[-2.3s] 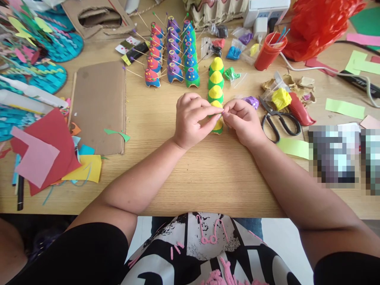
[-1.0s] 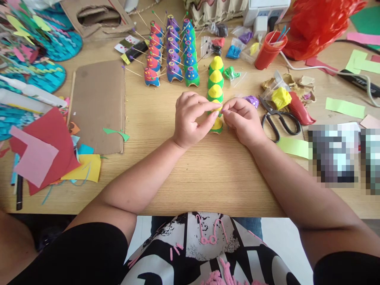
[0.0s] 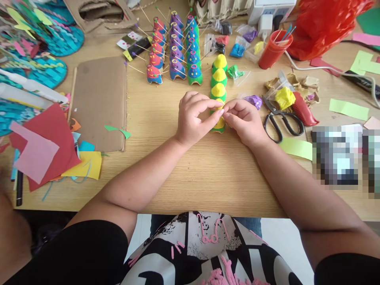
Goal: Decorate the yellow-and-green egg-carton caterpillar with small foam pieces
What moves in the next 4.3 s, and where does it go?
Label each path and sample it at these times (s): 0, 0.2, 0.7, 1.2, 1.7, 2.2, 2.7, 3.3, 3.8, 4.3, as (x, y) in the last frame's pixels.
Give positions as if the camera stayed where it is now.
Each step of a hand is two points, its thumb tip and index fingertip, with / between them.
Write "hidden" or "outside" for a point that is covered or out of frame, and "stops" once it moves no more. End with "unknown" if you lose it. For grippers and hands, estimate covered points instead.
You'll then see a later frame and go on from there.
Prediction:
left hand: (222, 107)/(221, 107) (221, 107)/(221, 107) (223, 107)/(221, 106) (220, 105)/(221, 105) (222, 107)/(222, 106) (221, 107)/(222, 107) (220, 107)/(222, 104) (221, 105)/(221, 105) (220, 106)/(219, 109) (226, 115)/(223, 119)
right hand: (222, 112)/(223, 112) (221, 113)/(223, 112) (221, 112)/(223, 112) (225, 110)/(223, 111) (227, 108)/(225, 110) (227, 106)/(227, 114) (227, 107)/(227, 114) (228, 107)/(227, 115) (228, 106)/(227, 113) (234, 96)/(229, 108)

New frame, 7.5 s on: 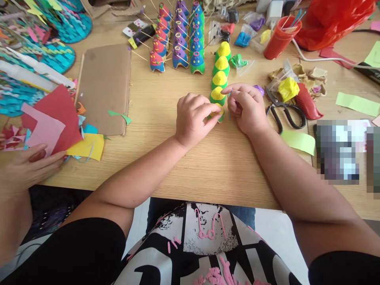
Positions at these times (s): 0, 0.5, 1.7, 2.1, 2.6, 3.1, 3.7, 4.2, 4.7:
left hand: (220, 112)/(216, 111) (219, 112)/(215, 113) (213, 101)/(212, 104) (218, 105)/(212, 104) (220, 106)/(214, 103) (218, 104)/(214, 102) (220, 106)/(215, 102) (223, 110)/(222, 99) (216, 102)/(219, 97)

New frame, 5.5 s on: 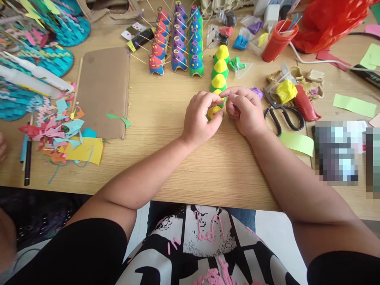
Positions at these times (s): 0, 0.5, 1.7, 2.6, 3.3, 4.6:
left hand: (221, 108)/(220, 105) (220, 107)/(219, 106) (215, 104)/(214, 106) (216, 110)/(214, 112) (217, 111)/(214, 101) (221, 119)/(220, 103)
right hand: (229, 84)/(226, 101) (232, 82)/(223, 98) (232, 81)/(226, 101) (230, 83)/(222, 98) (229, 84)/(224, 100) (229, 87)/(223, 110)

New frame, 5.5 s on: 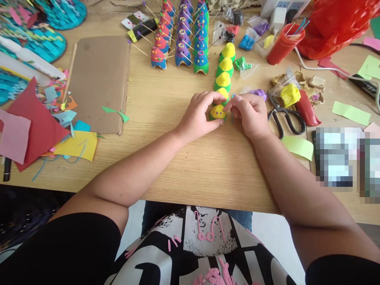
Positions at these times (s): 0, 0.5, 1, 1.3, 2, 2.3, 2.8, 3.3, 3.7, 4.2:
left hand: (225, 119)/(225, 104) (226, 120)/(225, 103) (223, 105)/(218, 104) (212, 93)/(214, 93) (225, 104)/(225, 102) (223, 100)/(223, 101) (226, 105)/(227, 100) (224, 101)/(224, 101) (225, 106)/(227, 100) (221, 98)/(220, 98)
right hand: (234, 88)/(225, 108) (233, 93)/(228, 115) (249, 86)/(231, 110) (235, 91)/(229, 98) (225, 105)/(226, 109) (224, 106)/(225, 107) (224, 106)/(227, 104) (226, 102)/(227, 105) (227, 102)/(229, 108) (236, 93)/(228, 106)

